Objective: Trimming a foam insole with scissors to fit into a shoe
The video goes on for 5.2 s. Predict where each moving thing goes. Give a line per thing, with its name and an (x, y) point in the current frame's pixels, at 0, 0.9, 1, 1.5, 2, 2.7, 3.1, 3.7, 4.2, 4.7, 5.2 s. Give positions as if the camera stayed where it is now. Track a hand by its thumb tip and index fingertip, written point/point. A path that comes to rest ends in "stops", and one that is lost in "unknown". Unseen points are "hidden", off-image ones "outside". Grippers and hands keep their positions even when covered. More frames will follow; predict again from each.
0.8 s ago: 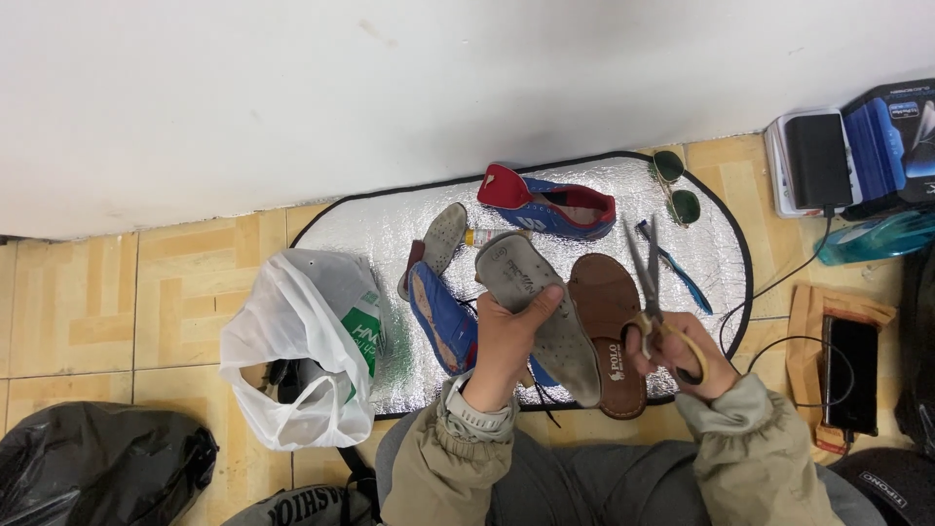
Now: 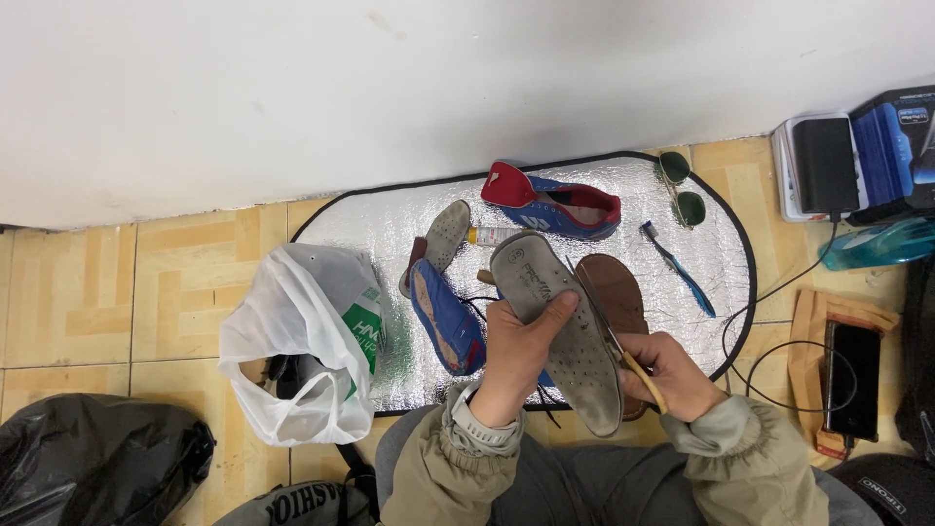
grey foam insole: (562, 330) (567, 336) (567, 336) (563, 339) (561, 338) (552, 313) (551, 311) (546, 312) (545, 316) (548, 319) (551, 321)
gold-handled scissors: (615, 342) (614, 343) (614, 344) (611, 346) (605, 341) (643, 332) (610, 335) (598, 337) stops
left hand: (576, 293)/(569, 290) (576, 293)/(573, 290) (576, 293)/(572, 289) (575, 296)/(571, 292) (575, 296)/(571, 291) (562, 282)/(557, 282) (561, 281)/(555, 281) (554, 285)/(549, 281) (553, 287)/(550, 284) (556, 290)/(552, 288) (559, 292)/(555, 290)
right hand: (609, 373)/(600, 379) (604, 373)/(613, 384) (603, 373)/(612, 384) (606, 385)/(597, 387) (598, 373)/(605, 383) (615, 348)/(615, 376) (587, 348)/(584, 363) (576, 353)/(572, 361) (572, 354)/(571, 364) (571, 357)/(567, 366) (571, 359)/(569, 373)

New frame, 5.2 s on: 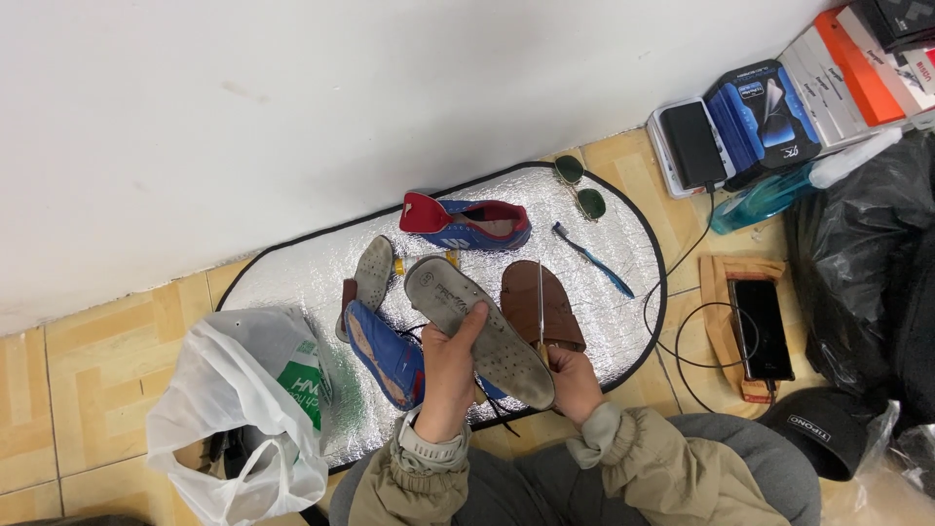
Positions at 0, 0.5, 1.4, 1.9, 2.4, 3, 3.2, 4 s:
grey foam insole: (481, 332) (481, 334) (509, 347) (499, 348) (505, 356) (507, 356) (508, 357) (378, 315)
gold-handled scissors: (542, 336) (542, 337) (613, 333) (608, 322) (556, 346) (566, 337) (570, 337) (609, 291)
left hand: (479, 304)/(480, 301) (481, 305)/(481, 303) (486, 298)/(490, 306) (480, 298)/(474, 306) (509, 314)/(492, 305) (490, 304)/(474, 302) (491, 303)/(474, 301) (285, 298)/(315, 291)
right hand: (524, 360)/(527, 373) (526, 359)/(524, 370) (558, 374)/(571, 354) (572, 359)/(571, 351) (571, 378)/(548, 380) (591, 362)/(560, 379) (594, 358)/(566, 378) (612, 311)/(636, 302)

